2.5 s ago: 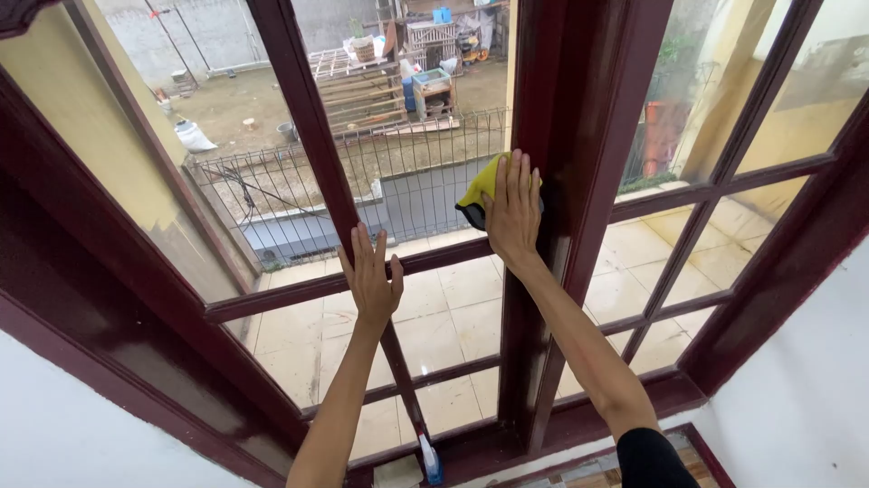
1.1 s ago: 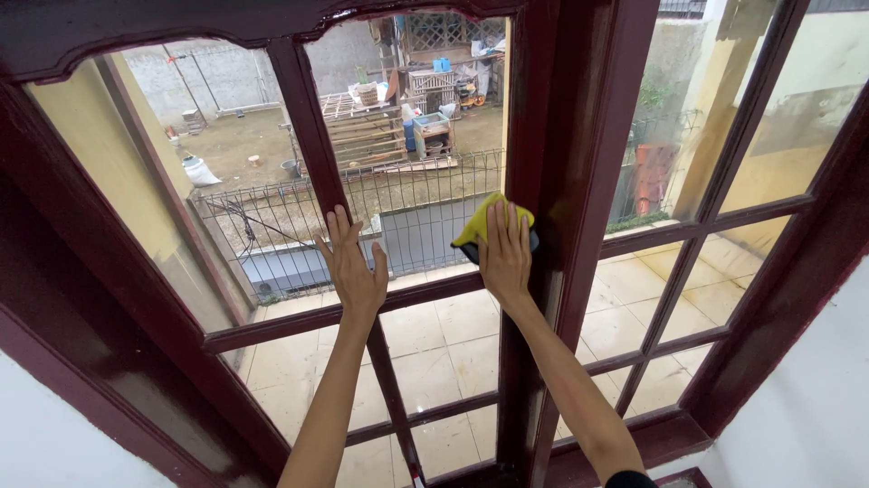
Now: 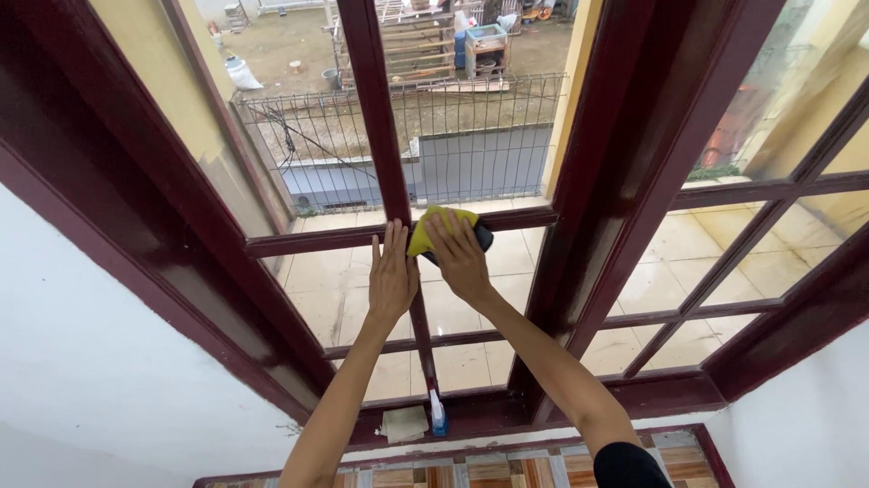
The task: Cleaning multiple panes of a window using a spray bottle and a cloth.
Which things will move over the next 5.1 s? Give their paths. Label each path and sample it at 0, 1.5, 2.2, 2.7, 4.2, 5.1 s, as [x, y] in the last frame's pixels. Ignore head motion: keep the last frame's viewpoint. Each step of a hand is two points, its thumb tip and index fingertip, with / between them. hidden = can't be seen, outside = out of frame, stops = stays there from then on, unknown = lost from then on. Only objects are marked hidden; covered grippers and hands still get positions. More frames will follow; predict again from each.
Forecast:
yellow and grey cloth: [448, 232] [468, 236] [443, 305] [402, 360] [388, 430] [318, 464]
left hand: [409, 256]/[407, 226] [436, 254]/[433, 233] [417, 290]/[427, 284] [376, 339]/[384, 332] [381, 406]/[369, 403] [306, 458]/[311, 440]
right hand: [428, 244]/[424, 221] [449, 244]/[449, 220] [468, 286]/[475, 267] [427, 347]/[423, 334] [403, 409]/[406, 391] [328, 443]/[332, 433]

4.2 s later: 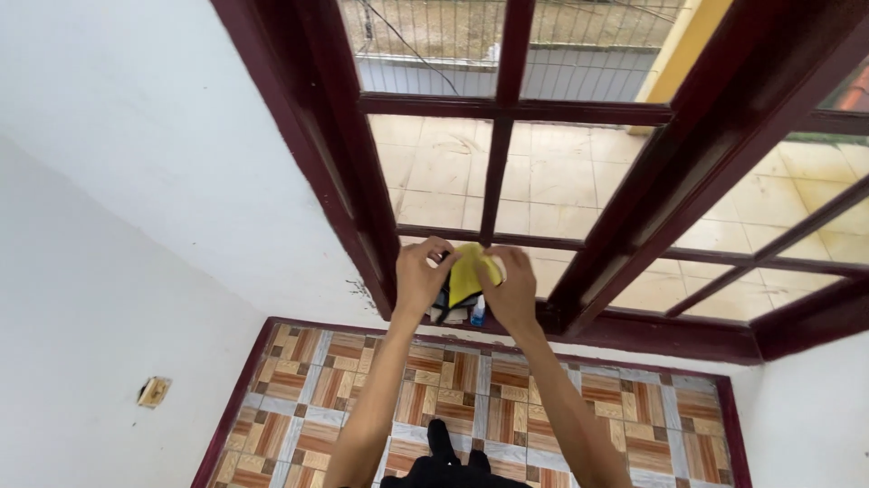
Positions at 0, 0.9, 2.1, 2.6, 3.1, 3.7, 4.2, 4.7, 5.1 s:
yellow and grey cloth: [466, 278] [402, 292] [414, 288] [408, 284] [431, 292] [440, 296] [438, 294] [422, 274] [439, 286]
left hand: [463, 257]/[454, 253] [395, 285]/[399, 274] [384, 256]/[385, 255] [402, 260]/[407, 254] [391, 253]/[394, 246] [402, 282]/[398, 277] [401, 292]/[397, 286] [383, 258]/[382, 253] [380, 276]/[388, 256]
right hand: [480, 265]/[485, 252] [412, 279]/[416, 274] [465, 284]/[464, 280] [433, 280]/[428, 272] [433, 266]/[428, 261] [438, 268]/[433, 265] [437, 266]/[433, 263] [467, 275]/[464, 268] [485, 261]/[484, 259]

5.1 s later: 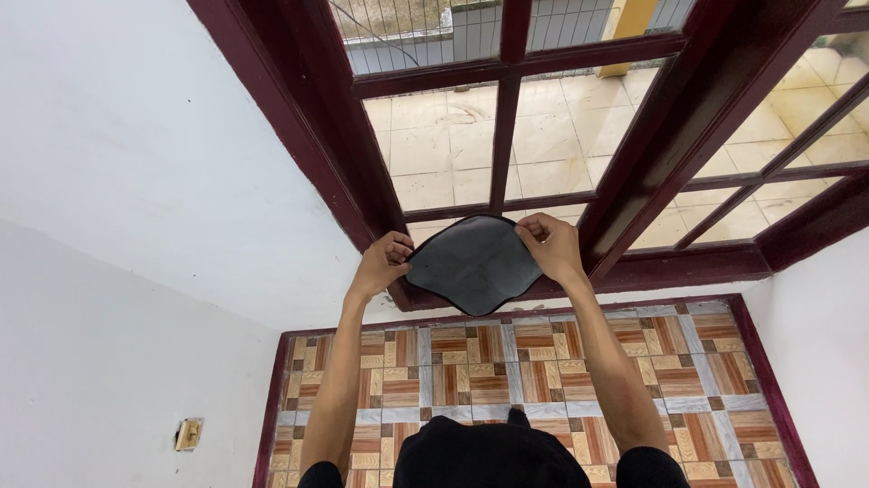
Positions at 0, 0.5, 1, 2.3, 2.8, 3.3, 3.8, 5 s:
yellow and grey cloth: [474, 264] [476, 255] [476, 261] [504, 264] [508, 267] [498, 269] [500, 274] [502, 280]
left hand: [410, 267]/[413, 245] [410, 252]/[416, 249] [419, 255]/[415, 236] [470, 272]/[453, 267] [452, 259]/[449, 255] [443, 268]/[434, 244] [444, 268]/[440, 264] [448, 274]/[445, 266]
right hand: [518, 230]/[516, 227] [517, 235]/[516, 229] [515, 239]/[513, 235] [517, 238]/[511, 232] [563, 236]/[564, 235] [553, 243]/[555, 240] [552, 244]/[554, 241] [557, 266]/[555, 253]

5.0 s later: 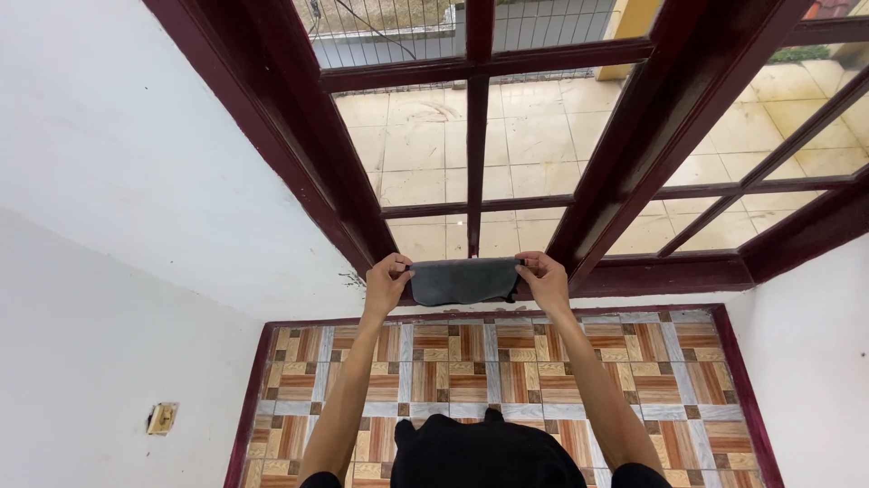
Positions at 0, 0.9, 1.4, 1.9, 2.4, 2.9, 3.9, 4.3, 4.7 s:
yellow and grey cloth: [464, 281] [469, 275] [466, 272] [463, 276] [439, 287] [419, 305] [451, 292] stops
left hand: [412, 272]/[409, 264] [421, 268]/[414, 269] [470, 278]/[463, 277] [457, 274]/[451, 266] [428, 286]/[423, 264] [405, 299]/[403, 283] [447, 293]/[445, 292] [452, 289]/[450, 290] [456, 287]/[453, 288]
right hand: [520, 269]/[518, 256] [518, 269]/[518, 265] [475, 276]/[477, 269] [471, 287]/[465, 270] [455, 282]/[452, 268] [436, 295]/[436, 282] [481, 284]/[481, 279] [472, 281]/[485, 268] [467, 274]/[478, 268]

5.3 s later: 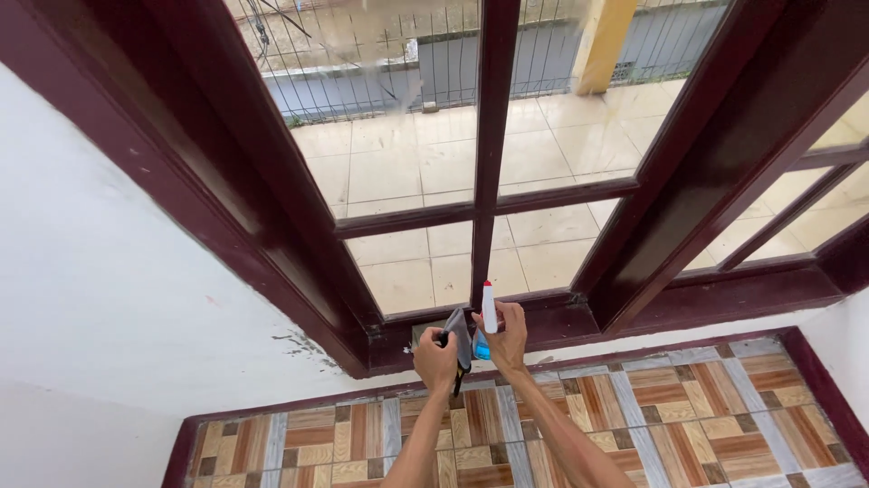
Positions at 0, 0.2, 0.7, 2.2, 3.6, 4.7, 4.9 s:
yellow and grey cloth: [458, 343] [443, 340] [399, 305] [381, 234] [394, 263] [652, 205] [658, 227]
spray bottle with blue liquid: [485, 325] [487, 325] [427, 265] [358, 57] [495, 274] outside outside
left hand: [449, 335]/[448, 338] [435, 331]/[434, 334] [384, 292]/[380, 300] [386, 225]/[379, 230] [381, 250]/[373, 252] [637, 194]/[623, 188] [640, 214]/[629, 209]
right hand: [472, 315]/[491, 306] [467, 306]/[481, 307] [419, 238]/[439, 239] [365, 97]/[374, 90] [432, 216]/[444, 214] [863, 64]/[849, 91] [803, 122]/[808, 141]

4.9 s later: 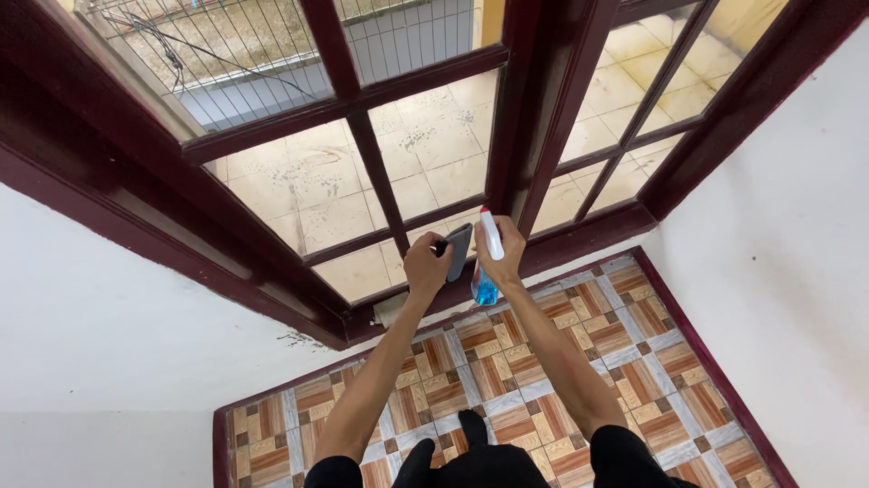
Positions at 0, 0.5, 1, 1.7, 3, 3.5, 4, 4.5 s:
yellow and grey cloth: [458, 251] [441, 280] [431, 292] [365, 344] [379, 326] [398, 322] [398, 327] [405, 314]
spray bottle with blue liquid: [487, 260] [476, 296] [465, 302] [402, 338] [420, 315] [417, 301] [424, 292] [435, 285]
left hand: [449, 246]/[445, 244] [435, 276]/[431, 274] [423, 289]/[419, 287] [356, 341]/[355, 344] [372, 323]/[372, 327] [393, 320]/[393, 323] [393, 325]/[393, 327] [400, 313]/[400, 315]
right hand: [476, 221]/[482, 225] [452, 259]/[456, 264] [440, 271]/[444, 270] [380, 311]/[382, 310] [407, 303]/[421, 289] [404, 296]/[415, 278] [414, 288]/[423, 272] [424, 282]/[435, 264]

